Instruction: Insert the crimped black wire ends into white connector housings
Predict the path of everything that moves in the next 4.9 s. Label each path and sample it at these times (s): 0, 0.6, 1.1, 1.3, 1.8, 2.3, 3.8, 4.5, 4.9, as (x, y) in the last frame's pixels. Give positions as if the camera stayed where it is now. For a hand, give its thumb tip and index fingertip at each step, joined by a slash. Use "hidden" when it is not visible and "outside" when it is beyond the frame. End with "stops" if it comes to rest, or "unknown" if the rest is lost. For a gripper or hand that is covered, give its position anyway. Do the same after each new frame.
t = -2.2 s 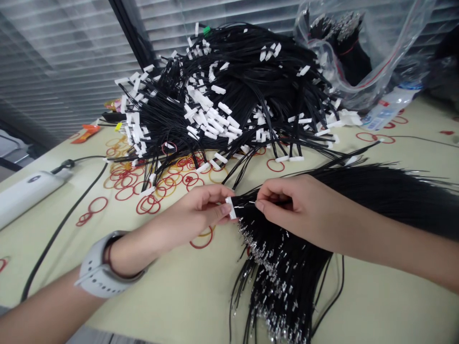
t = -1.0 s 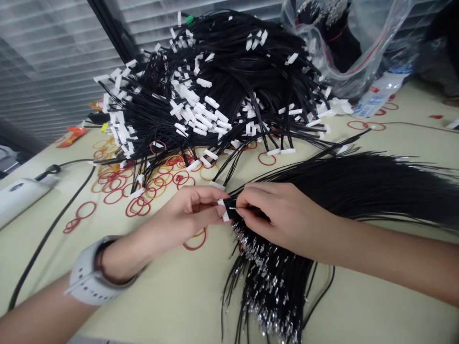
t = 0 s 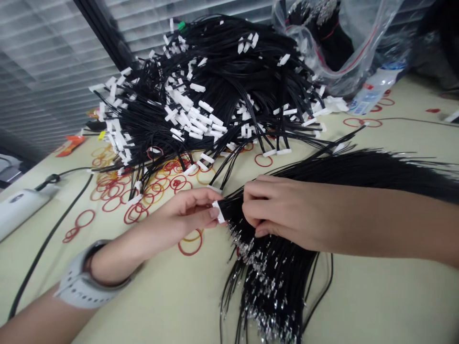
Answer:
crimped black wire: hidden (239, 204) (240, 206) (239, 207) (232, 206) (231, 208) (229, 210) (233, 203) hidden
left hand: (224, 210)/(227, 202) (224, 212)/(229, 204) (225, 212)/(230, 205) (224, 212)/(229, 206) (225, 211)/(230, 205) (225, 214)/(229, 206) (227, 217)/(239, 214) (229, 211)/(234, 210) (227, 206)/(232, 204)
right hand: (257, 224)/(263, 231) (247, 204)/(253, 213) (241, 207)/(248, 215) (240, 206)/(246, 217) (240, 206)/(242, 216) (238, 207)/(241, 216) (234, 209)/(236, 217) (237, 199)/(247, 209) (268, 226)/(269, 230)

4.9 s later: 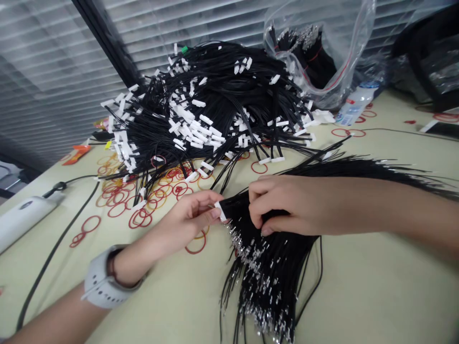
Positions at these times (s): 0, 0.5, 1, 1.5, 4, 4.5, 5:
right hand: (264, 226)/(265, 231) (241, 201)/(244, 207) (242, 208)/(247, 213) (238, 208)/(244, 218) unknown

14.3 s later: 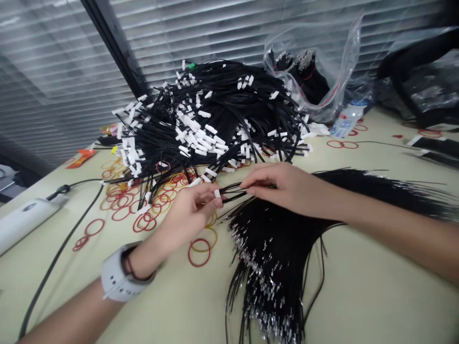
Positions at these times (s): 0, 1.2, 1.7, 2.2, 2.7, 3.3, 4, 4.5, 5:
small white connector with black wires: (218, 196) (220, 197) (220, 199) (223, 203) (224, 204) (223, 205) (223, 205) (223, 206) (223, 209)
left hand: (225, 199)/(227, 195) (228, 202)/(228, 193) (228, 203)/(229, 195) (229, 206)/(231, 200) (231, 207)/(233, 204) (228, 206)/(232, 206) (228, 208)/(231, 205) (228, 207)/(232, 204) (229, 211)/(234, 212)
right hand: (246, 191)/(241, 192) (256, 225)/(258, 229) (245, 204)/(245, 209) (245, 197)/(250, 207) (245, 199)/(251, 209) (248, 198)/(249, 204) (247, 201)/(249, 208) (250, 200)/(249, 207) (246, 204)/(247, 212)

